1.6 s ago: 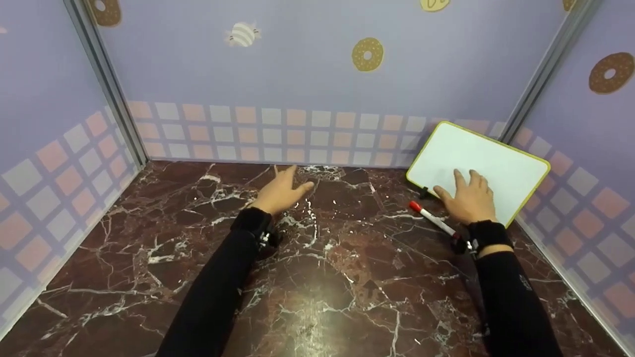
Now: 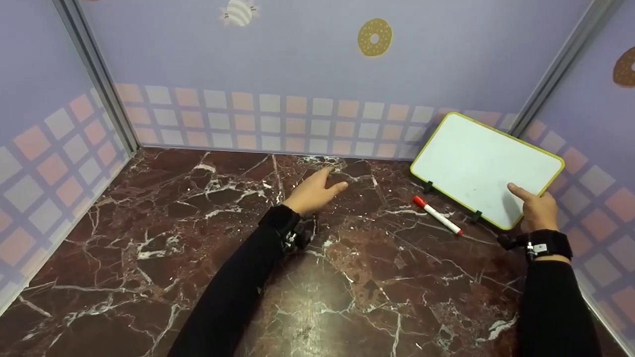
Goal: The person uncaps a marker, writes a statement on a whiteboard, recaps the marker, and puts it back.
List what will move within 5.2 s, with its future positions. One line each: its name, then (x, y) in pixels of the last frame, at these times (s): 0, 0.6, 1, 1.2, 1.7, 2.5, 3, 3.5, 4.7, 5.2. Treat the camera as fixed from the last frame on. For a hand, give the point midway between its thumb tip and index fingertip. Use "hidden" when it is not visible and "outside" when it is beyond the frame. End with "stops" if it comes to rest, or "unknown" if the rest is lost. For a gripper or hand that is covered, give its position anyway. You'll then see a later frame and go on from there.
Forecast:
yellow-framed whiteboard: (486, 170) (487, 171) (487, 171) (487, 172) (480, 168) (432, 157) (393, 157) (364, 166) (337, 190) (336, 195)
left hand: (336, 171) (361, 168) (368, 175) (367, 176) (365, 175) (339, 167) (317, 160) (305, 162) (297, 188) (296, 192)

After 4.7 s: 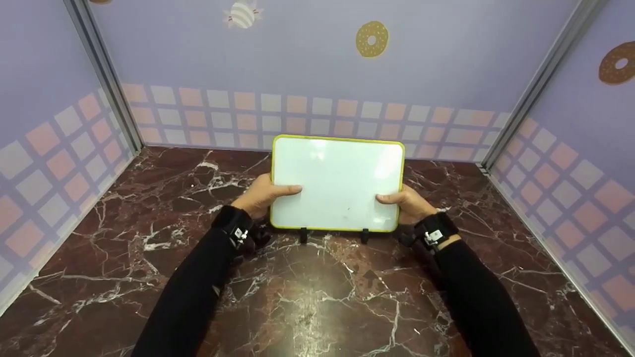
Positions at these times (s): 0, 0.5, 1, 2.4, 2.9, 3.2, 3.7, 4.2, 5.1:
yellow-framed whiteboard: (337, 184) (336, 189) (335, 191) (334, 199) stops
left hand: (298, 183) (298, 186) (296, 188) (294, 196) (291, 189) stops
right hand: (368, 188) (368, 194) (368, 196) (370, 203) (383, 188) (400, 173) (413, 183) (418, 200) (419, 202)

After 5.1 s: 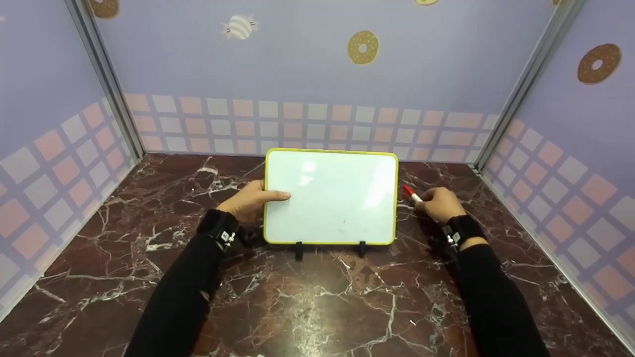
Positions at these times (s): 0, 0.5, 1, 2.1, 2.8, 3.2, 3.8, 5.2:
white marker with red end: (424, 205) (418, 179) (414, 164) (376, 170) (351, 189) (341, 196) (337, 204) (342, 201)
red marker cap: (408, 190) (409, 162) (409, 143) (362, 150) (332, 171) (321, 179) (316, 189) (316, 190)
left hand: (289, 191) (288, 191) (286, 184) (252, 146) (265, 141) (305, 164) (319, 184) (321, 190)
right hand: (413, 200) (412, 174) (409, 157) (368, 166) (343, 185) (334, 192) (328, 198) (331, 199)

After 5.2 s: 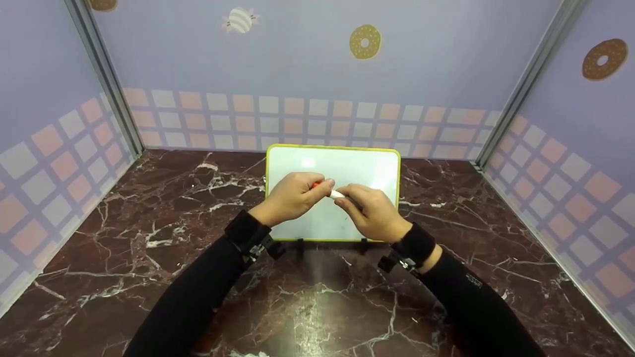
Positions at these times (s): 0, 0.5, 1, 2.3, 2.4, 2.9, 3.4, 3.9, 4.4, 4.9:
white marker with red end: (344, 198) (344, 195) (346, 196) (375, 182) (371, 182) (367, 183) (368, 181) (358, 191) (351, 196) (342, 204)
red marker cap: (319, 186) (318, 185) (322, 187) (286, 170) (289, 170) (272, 163) (237, 166) (227, 177) (227, 191) (222, 195)
left hand: (322, 186) (327, 184) (324, 183) (280, 166) (280, 165) (269, 156) (242, 167) (229, 179) (225, 192) (221, 196)
right hand: (333, 196) (333, 193) (335, 193) (363, 185) (364, 184) (359, 184) (359, 182) (350, 191) (342, 197) (332, 205)

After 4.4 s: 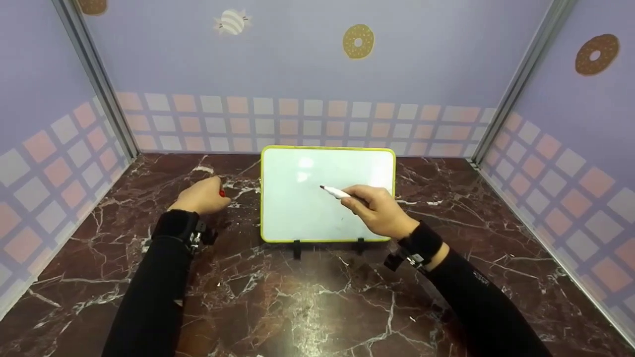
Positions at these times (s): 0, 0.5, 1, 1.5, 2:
white marker with red end: (346, 196) (338, 204) (333, 209) (327, 216) hidden
red marker cap: (222, 193) (218, 198) (218, 201) stops
right hand: (337, 197) (328, 205) (324, 210) (318, 217) unknown

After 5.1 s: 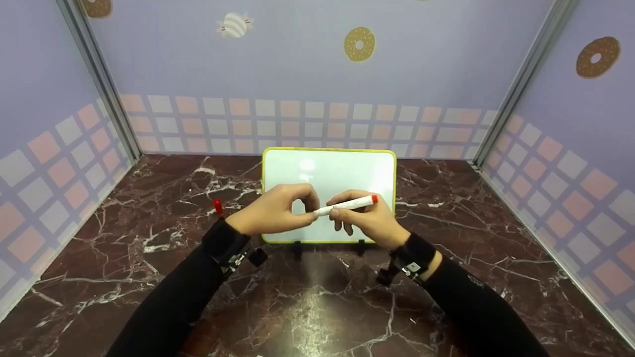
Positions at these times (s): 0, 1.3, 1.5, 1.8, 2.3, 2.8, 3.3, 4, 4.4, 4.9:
white marker with red end: (344, 205) (345, 204) (345, 203) (345, 203) (335, 197) (325, 191) (319, 184) (312, 179) (309, 182) (305, 185)
left hand: (313, 210) (266, 158) (271, 163) (274, 169) (275, 178) stops
right hand: (326, 207) (329, 203) (329, 202) (328, 202) (319, 196) (310, 189) (304, 182) (296, 176) (293, 179) (289, 183)

